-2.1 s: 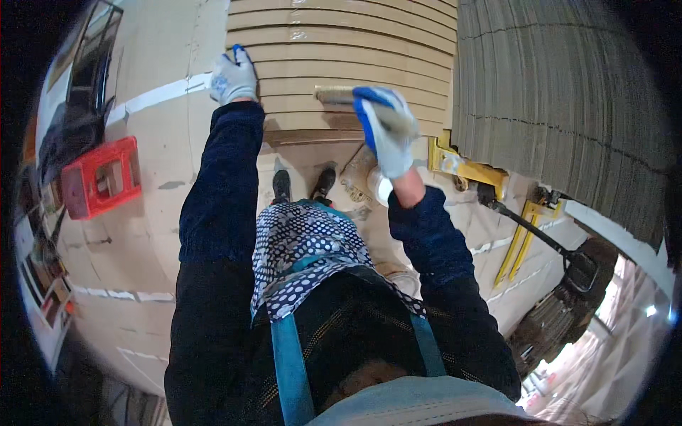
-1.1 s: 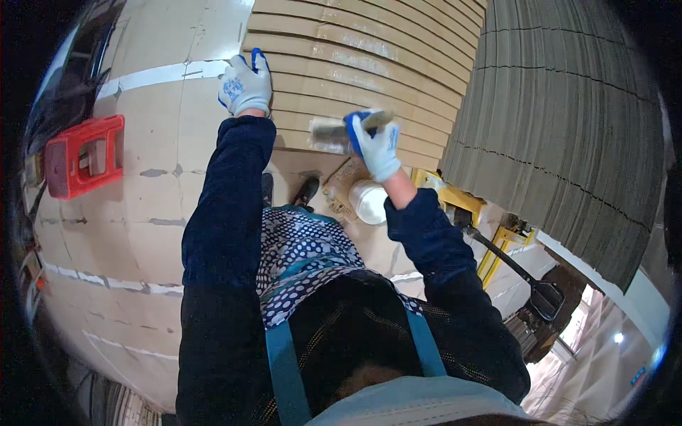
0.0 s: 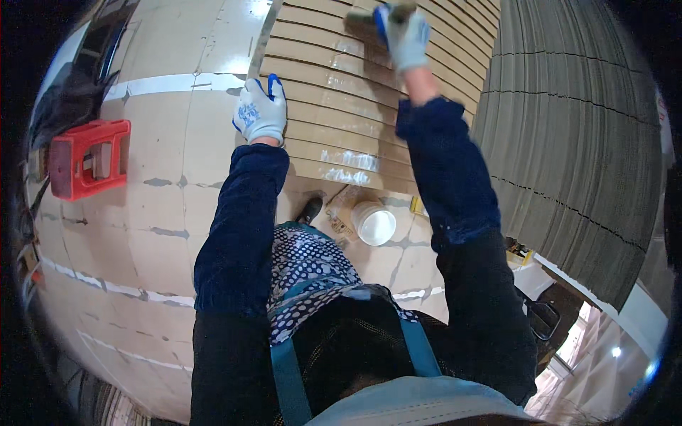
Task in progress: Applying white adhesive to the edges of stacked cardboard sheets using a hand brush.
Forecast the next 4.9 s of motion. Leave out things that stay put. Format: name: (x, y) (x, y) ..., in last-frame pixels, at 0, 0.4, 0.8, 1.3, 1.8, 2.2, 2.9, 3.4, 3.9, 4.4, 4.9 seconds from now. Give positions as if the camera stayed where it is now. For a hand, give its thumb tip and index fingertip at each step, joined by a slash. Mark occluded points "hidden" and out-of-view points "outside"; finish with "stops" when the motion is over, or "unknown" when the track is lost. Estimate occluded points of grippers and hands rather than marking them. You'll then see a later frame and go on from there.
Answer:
wide wooden-handled glue brush: (373, 19) (341, 152) (355, 67) (349, 138) (353, 154) (403, 107) (442, 71) (406, 181) (449, 98) (411, 140) (413, 119)
left hand: (275, 79)/(258, 90) (277, 77)/(261, 89) (279, 74)/(260, 86) (282, 73)/(262, 83) (280, 73)/(261, 83) (273, 75)/(256, 87) (259, 79)/(245, 93) (258, 81)/(242, 93) (255, 83)/(240, 96) (255, 81)/(242, 95) (255, 79)/(240, 90)
right hand: (381, 9)/(394, 14) (344, 137)/(350, 133) (358, 62)/(362, 56) (349, 140)/(353, 124) (343, 167)/(347, 152) (409, 103)/(404, 98) (454, 69)/(452, 69) (408, 173)/(412, 160) (460, 104)/(458, 91) (420, 132)/(418, 127) (431, 112)/(430, 107)

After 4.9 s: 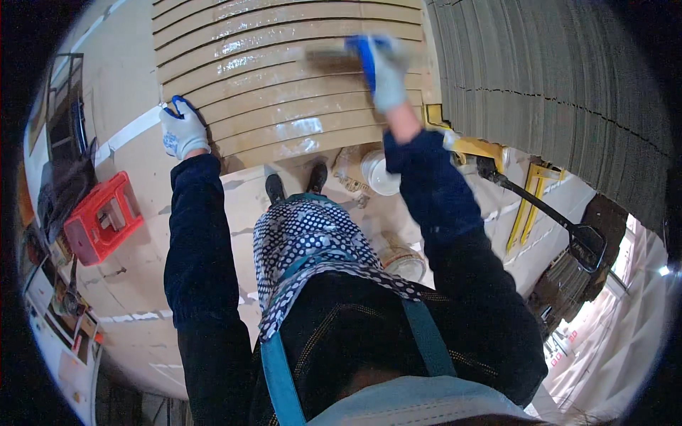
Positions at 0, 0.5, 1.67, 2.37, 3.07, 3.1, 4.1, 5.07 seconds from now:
wide wooden-handled glue brush: (346, 55) (283, 19) hidden (370, 133) (323, 159) (322, 161) (298, 158) (358, 128)
left hand: (179, 97)/(175, 111) (183, 91)/(180, 108) (190, 87)/(185, 104) (194, 83)/(189, 100) (196, 81)/(193, 98) (195, 81)/(193, 98) (195, 84)/(191, 101) (188, 87)/(184, 105)
right hand: (363, 39)/(361, 34) outside/(298, 9) outside (378, 123)/(376, 123) (330, 154)/(329, 149) (325, 160)/(322, 156) (290, 177)/(287, 162) (364, 150)/(366, 141)

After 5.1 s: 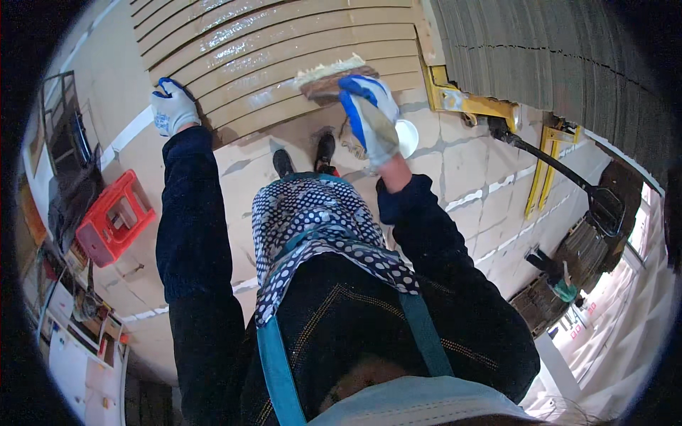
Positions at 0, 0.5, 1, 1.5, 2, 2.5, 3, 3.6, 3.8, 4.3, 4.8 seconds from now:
wide wooden-handled glue brush: (341, 87) (355, 79) hidden hidden hidden (293, 122) (269, 108) (313, 136) (342, 85) (332, 41) (359, 29)
left hand: (167, 78)/(168, 96) (169, 79)/(169, 97) (170, 79)/(169, 95) (171, 76)/(171, 93) (173, 74)/(174, 92) (171, 74)/(172, 92) (173, 76)/(172, 93) (169, 78)/(169, 96) (162, 81)/(164, 99) (159, 83)/(158, 79) (166, 125)/(167, 123)
right hand: (352, 109)/(352, 99) (365, 78)/(370, 60) outside outside outside (298, 126)/(293, 113) (265, 126)/(257, 111) (316, 145)/(311, 130) (343, 96)/(344, 84) (333, 33)/(327, 28) (395, 37)/(406, 47)

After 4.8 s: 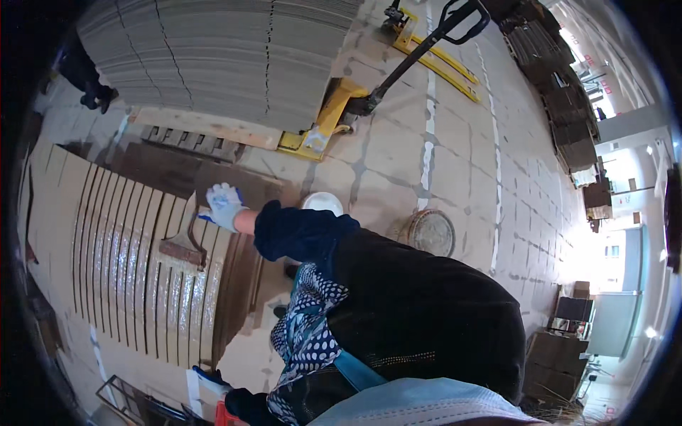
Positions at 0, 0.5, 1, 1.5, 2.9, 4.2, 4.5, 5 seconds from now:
fanned stack of brown cardboard sheets: (149, 261) (150, 273) (162, 275) (182, 283) stops
left hand: (190, 369)/(192, 367) (202, 363)/(215, 368) (202, 374)/(204, 370) (195, 364)/(204, 366) (195, 373)/(204, 371) (202, 374)/(207, 373) (197, 365)/(207, 366) (191, 364)/(202, 368)
right hand: (199, 214)/(214, 203) (217, 221)/(232, 212) (232, 208)/(237, 202) (218, 203)/(234, 202) (227, 209)/(234, 207) (227, 219)/(231, 212) (220, 212)/(233, 205) (217, 210)/(234, 204)

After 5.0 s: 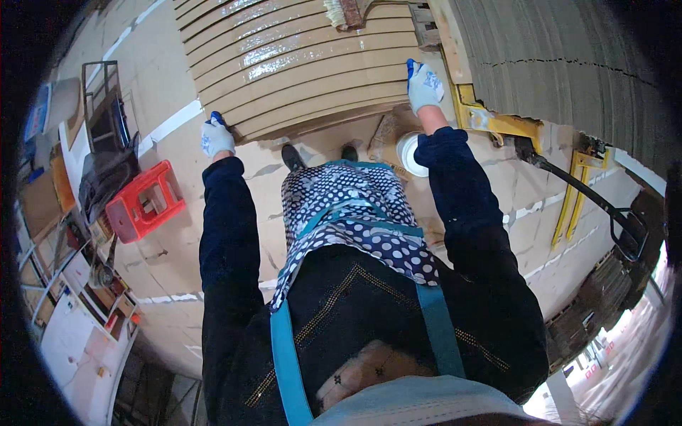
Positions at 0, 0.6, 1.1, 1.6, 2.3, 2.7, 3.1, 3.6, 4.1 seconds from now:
left hand: (215, 112)/(216, 125) (191, 97)/(198, 100) (192, 83)/(205, 91) (206, 88)/(204, 83) (208, 85)/(210, 85) (216, 96)/(206, 92) (216, 96)/(211, 92) (220, 118)/(219, 132) (209, 123)/(217, 130)
right hand: (412, 61)/(421, 74) (427, 42)/(436, 45) (413, 22)/(426, 24) (408, 27)/(422, 22) (409, 25)/(420, 21) (410, 41)/(422, 40) (408, 42)/(417, 40) (412, 69)/(421, 74) (415, 69)/(417, 74)

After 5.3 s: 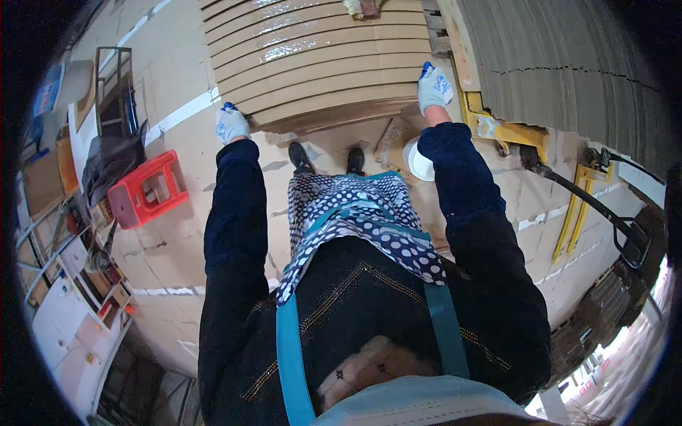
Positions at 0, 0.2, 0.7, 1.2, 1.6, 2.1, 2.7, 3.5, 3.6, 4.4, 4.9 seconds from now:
left hand: (228, 104)/(231, 114) (205, 115)/(205, 122) (238, 108)/(232, 125) (231, 117)/(231, 121) (234, 110)/(232, 119) (222, 95)/(220, 103) (225, 86)/(230, 97) (239, 125)/(234, 122) (237, 124)/(232, 122) (233, 110)/(233, 120) (224, 98)/(223, 104)
right hand: (427, 64)/(432, 74) (434, 65)/(440, 77) (424, 72)/(428, 87) (428, 80)/(430, 83) (424, 72)/(430, 81) (446, 65)/(452, 70) (425, 50)/(426, 63) (425, 81)/(429, 83) (423, 82)/(429, 84) (416, 73)/(429, 78) (436, 61)/(445, 70)

